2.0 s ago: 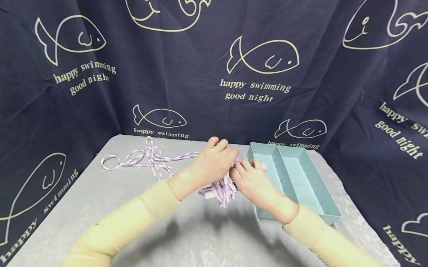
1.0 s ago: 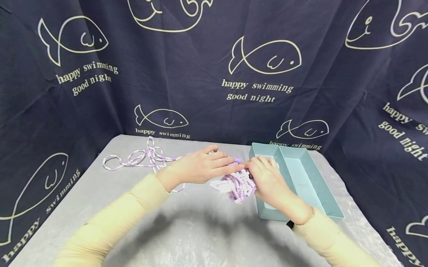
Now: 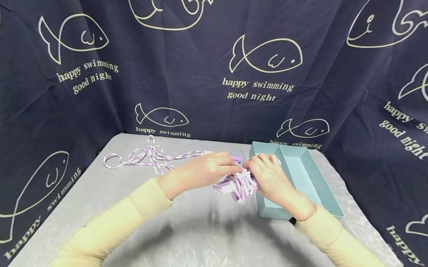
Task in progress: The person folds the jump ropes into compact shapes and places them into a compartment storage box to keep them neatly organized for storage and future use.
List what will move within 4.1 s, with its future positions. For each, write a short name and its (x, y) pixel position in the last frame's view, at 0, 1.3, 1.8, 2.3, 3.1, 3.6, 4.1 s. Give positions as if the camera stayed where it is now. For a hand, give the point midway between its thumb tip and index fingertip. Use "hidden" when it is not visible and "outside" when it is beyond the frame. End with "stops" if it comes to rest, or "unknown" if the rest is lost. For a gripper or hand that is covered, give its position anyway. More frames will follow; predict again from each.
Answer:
left hand: (238, 171) (242, 178) (243, 183) (241, 175) stops

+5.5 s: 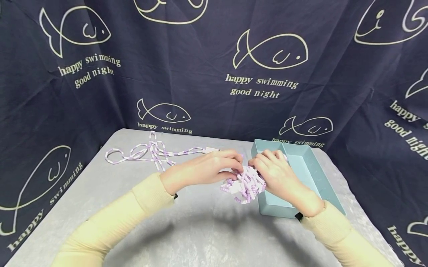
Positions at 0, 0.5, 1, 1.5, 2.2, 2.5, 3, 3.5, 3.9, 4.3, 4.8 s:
purple and white jump rope: (249, 182) (246, 182) (251, 175) (249, 178) (249, 179) (249, 179) (252, 174) (253, 178) (255, 178) (256, 178) (259, 173)
left hand: (242, 178) (242, 177) (237, 166) (232, 168) (235, 164) (229, 167) (223, 161) (233, 169) (225, 166) (226, 163) (228, 156)
right hand: (256, 168) (254, 168) (260, 164) (259, 166) (259, 167) (260, 168) (268, 164) (268, 165) (271, 166) (270, 170) (274, 172)

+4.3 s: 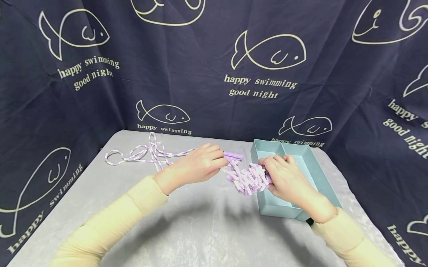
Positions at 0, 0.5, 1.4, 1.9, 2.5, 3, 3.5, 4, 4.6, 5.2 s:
purple and white jump rope: (254, 178) (256, 174) (285, 159) (301, 157) (307, 167) (303, 172) (302, 175) (299, 167) (310, 184) (310, 184)
purple and white jump rope: (169, 154) (169, 154) (169, 154) (169, 154) (168, 155) (169, 154) (170, 155) (170, 154) (172, 153) (184, 161)
left hand: (225, 163) (227, 156) (224, 153) (226, 153) (228, 157) (227, 160) (225, 160) (228, 158) (232, 150) (240, 152)
right hand: (269, 170) (273, 172) (300, 165) (314, 168) (322, 179) (317, 183) (315, 185) (310, 171) (269, 159) (250, 160)

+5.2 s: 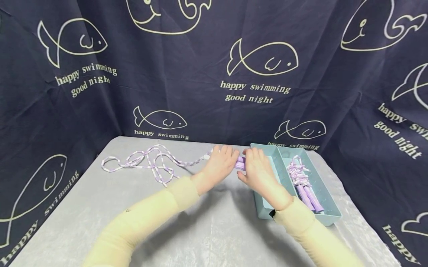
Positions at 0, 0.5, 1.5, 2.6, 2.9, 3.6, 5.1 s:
purple and white jump rope: (182, 164) (187, 172) (192, 178) (224, 172) (225, 168) (232, 173) (231, 159)
left hand: (237, 156) (237, 158) (238, 163) (222, 169) (216, 172) (209, 185) (220, 162)
right hand: (247, 163) (248, 161) (247, 165) (262, 164) (271, 158) (297, 144) (273, 151)

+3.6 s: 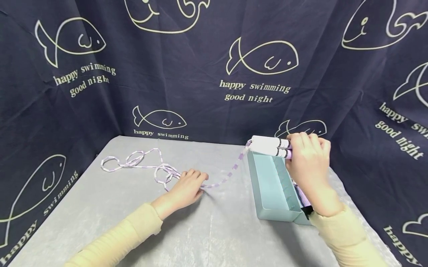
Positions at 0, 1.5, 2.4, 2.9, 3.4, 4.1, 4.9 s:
purple and white jump rope: (231, 174) (230, 160) (217, 182) (216, 187) (220, 183) (234, 167) (244, 153)
left hand: (208, 185) (219, 163) (232, 141) (228, 136) (220, 136) (204, 146) (228, 179)
right hand: (296, 144) (272, 152) (241, 165) (237, 171) (245, 169) (265, 159) (271, 152)

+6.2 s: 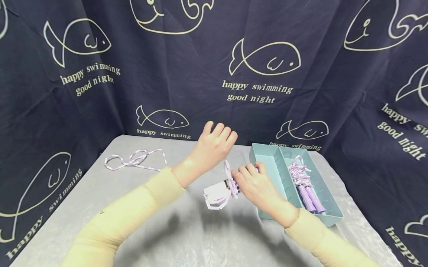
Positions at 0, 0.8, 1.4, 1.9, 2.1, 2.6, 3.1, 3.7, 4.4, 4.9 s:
purple and white jump rope: (225, 188) (230, 185) (235, 170) (251, 152) (253, 147) (252, 143) (249, 150) (241, 164) (228, 190) (228, 199)
left hand: (232, 136) (219, 143) (218, 160) (208, 174) (210, 181) (212, 190) (214, 181) (227, 168) (223, 145) (217, 144)
right hand: (242, 175) (249, 173) (257, 166) (271, 152) (273, 149) (274, 146) (270, 148) (258, 159) (244, 176) (240, 181)

